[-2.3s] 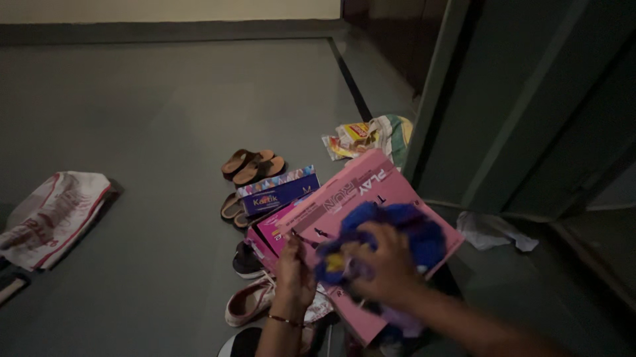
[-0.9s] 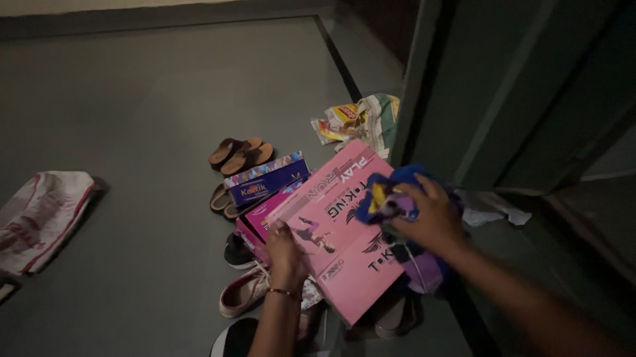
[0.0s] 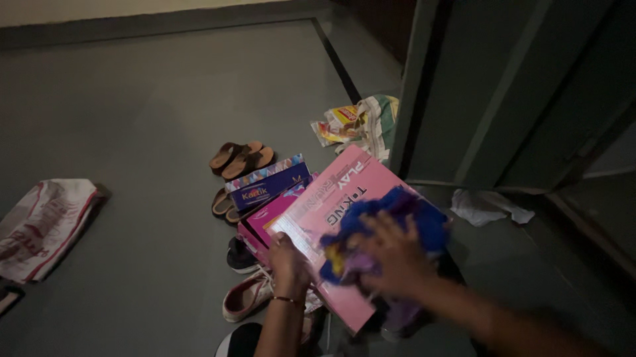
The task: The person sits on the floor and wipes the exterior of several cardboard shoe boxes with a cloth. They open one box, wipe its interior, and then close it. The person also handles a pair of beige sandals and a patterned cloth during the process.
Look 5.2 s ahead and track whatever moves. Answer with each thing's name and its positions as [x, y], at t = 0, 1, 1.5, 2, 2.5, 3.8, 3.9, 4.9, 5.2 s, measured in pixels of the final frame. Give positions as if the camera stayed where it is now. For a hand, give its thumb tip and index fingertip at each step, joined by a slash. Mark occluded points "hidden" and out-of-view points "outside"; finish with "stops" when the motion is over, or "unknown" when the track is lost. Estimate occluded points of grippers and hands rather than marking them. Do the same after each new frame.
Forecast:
light pink T-King shoe box: [348, 226] [352, 200] [343, 215] [321, 231] [331, 233] [351, 193] [339, 197] [335, 240] [335, 227]
blue and purple patterned cloth: [390, 243] [450, 195] [392, 209] [365, 240] [357, 248] [395, 199] [386, 201] [345, 246] [371, 226]
left hand: [281, 234]/[286, 229] [270, 207]/[279, 201] [351, 206]/[341, 186] [314, 227]/[318, 211] [327, 228]/[328, 215] [299, 211]/[315, 197] [287, 200]/[300, 192] [330, 236]/[289, 187] [348, 259]/[288, 194]
right hand: [362, 280]/[352, 234] [472, 146]/[460, 147] [402, 184]/[408, 169] [370, 212]/[375, 173] [352, 248]/[346, 202] [408, 142]/[407, 146] [397, 146]/[402, 147] [341, 220]/[348, 188] [379, 206]/[389, 186]

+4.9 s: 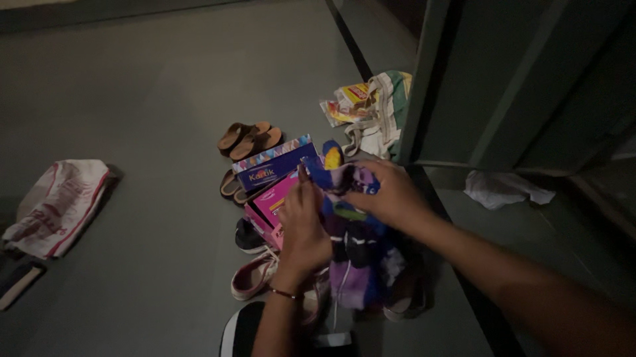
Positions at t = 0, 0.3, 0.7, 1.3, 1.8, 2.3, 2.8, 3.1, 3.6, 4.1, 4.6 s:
light pink T-King shoe box: [343, 220] [343, 207] [349, 205] [337, 211] [355, 210] [382, 202] [425, 204] [401, 200] [357, 240] [383, 219] [383, 248]
blue and purple patterned cloth: [353, 226] [382, 206] [394, 207] [367, 211] [414, 208] [384, 195] [401, 249] [381, 240] [400, 195] [379, 253] [440, 204]
left hand: [337, 216]/[295, 166] [355, 239]/[294, 173] [361, 248]/[301, 171] [354, 244]/[289, 176] [353, 230]/[285, 181] [328, 183]/[280, 180] [323, 212]/[331, 201] [321, 222]/[325, 219] [307, 240]/[318, 243] [307, 242]/[318, 240] [328, 241]/[327, 244]
right hand: [348, 200]/[357, 166] [389, 187]/[401, 165] [391, 182]/[397, 170] [375, 199]/[380, 171] [416, 179]/[412, 173] [375, 216]/[382, 161] [333, 295]/[332, 232] [332, 279]/[316, 238] [393, 213]/[391, 188] [318, 287]/[316, 259] [439, 208]/[450, 190]

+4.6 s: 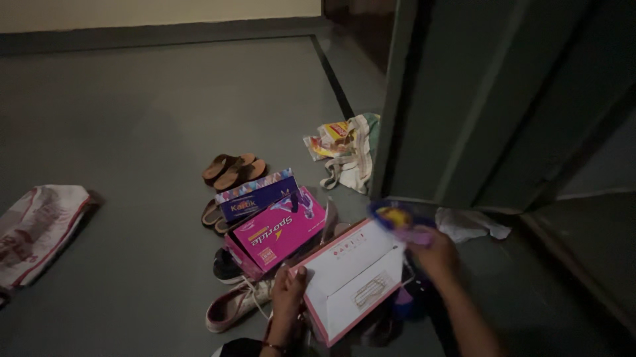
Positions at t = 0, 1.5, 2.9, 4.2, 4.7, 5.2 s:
light pink T-King shoe box: [353, 278] [360, 239] [344, 260] [422, 220] [469, 262] [470, 277]
blue and purple patterned cloth: [405, 238] [444, 234] [370, 262] [481, 342] [479, 355] outside
left hand: [301, 270]/[300, 273] [303, 273]/[310, 246] [333, 231]/[336, 219] [393, 253]/[384, 251] [435, 305]/[434, 297] [431, 315]/[441, 300]
right hand: [405, 241]/[415, 225] [448, 219]/[444, 218] [389, 228]/[396, 204] [508, 308]/[526, 314] [515, 292]/[520, 287] [451, 306]/[480, 267]

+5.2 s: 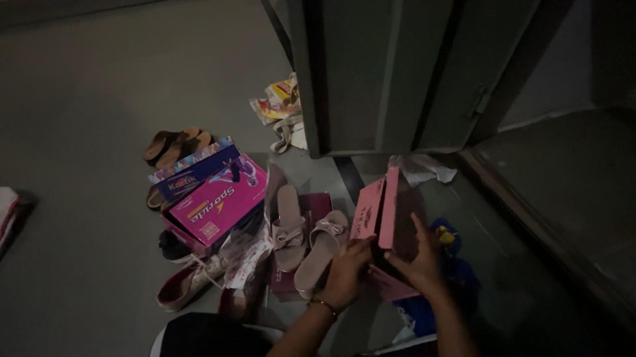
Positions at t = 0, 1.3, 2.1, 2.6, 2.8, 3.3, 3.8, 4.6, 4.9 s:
light pink T-King shoe box: [388, 228] [395, 239] [417, 237] [417, 237] [417, 237] [417, 237] [417, 237] [451, 238] [448, 231]
white tissue paper with red print: [248, 250] [237, 255] [246, 228] [310, 212] [332, 218] [367, 240] [419, 223] [423, 221] [412, 221]
left hand: [367, 268]/[375, 253] [279, 244]/[270, 243] [258, 226]/[257, 219] [362, 252]/[366, 236] [378, 267]/[380, 256] [398, 293]/[398, 283] [378, 236]/[378, 224] [371, 216]/[374, 212] [366, 207]/[370, 196]
right hand: [386, 256]/[412, 215] [462, 258]/[508, 256] [445, 250]/[465, 239] [392, 260]/[396, 251] [398, 277]/[400, 273] [406, 253]/[411, 251] [442, 260]/[445, 239] [448, 252]/[446, 230] [439, 253]/[436, 235]

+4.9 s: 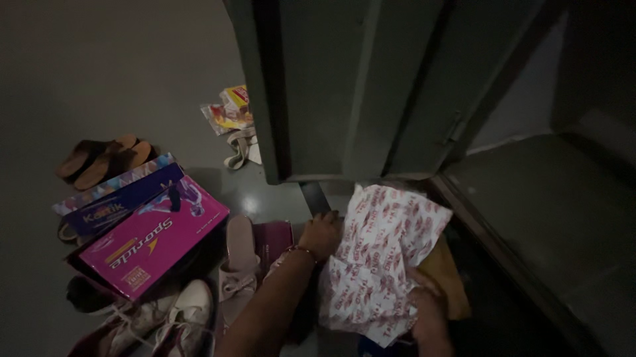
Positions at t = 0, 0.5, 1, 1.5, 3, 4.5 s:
light pink T-King shoe box: [422, 280] [407, 268] [400, 305] stops
white tissue paper with red print: [383, 260] [367, 274] [368, 263] [371, 272] [360, 272] [351, 287]
left hand: [332, 239]/[336, 226] [326, 220]/[325, 218] [318, 219]/[310, 221] [329, 232]/[336, 229] [351, 323]/[350, 276] [324, 302]/[298, 279]
right hand: [411, 294]/[407, 270] [403, 301]/[392, 280] [420, 287]/[417, 270] [401, 303]/[413, 273] [382, 332]/[383, 275] [386, 294]/[388, 264]

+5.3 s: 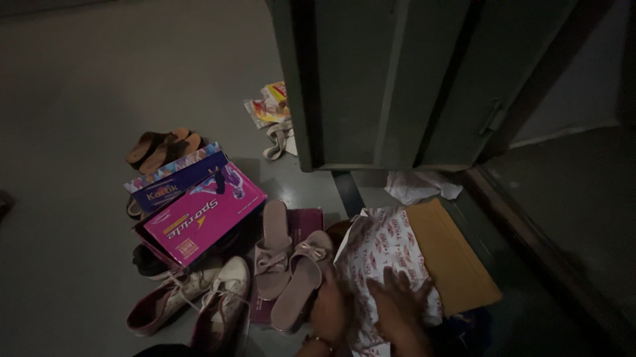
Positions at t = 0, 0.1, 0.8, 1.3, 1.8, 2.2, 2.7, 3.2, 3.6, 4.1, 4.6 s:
white tissue paper with red print: [386, 268] [385, 268] [396, 267] [384, 268] [385, 274] [382, 277] [383, 277] [383, 279] [375, 268] stops
left hand: [347, 291]/[328, 259] [351, 293]/[336, 261] [385, 272]/[403, 242] [366, 263]/[377, 236] [375, 284]/[377, 242] [371, 261]/[376, 239] [373, 272]/[382, 246] [372, 277]/[384, 251] [367, 297]/[361, 292] [367, 302]/[360, 293] [374, 305]/[366, 303]
right hand: [383, 325]/[369, 284] [376, 312]/[369, 283] [360, 303]/[360, 296] [368, 303]/[370, 296] [371, 305]/[373, 298] [367, 310]/[370, 302] [364, 313]/[368, 306] [362, 315]/[367, 307] [373, 313]/[379, 305] [373, 313]/[380, 305] [374, 320]/[382, 313]

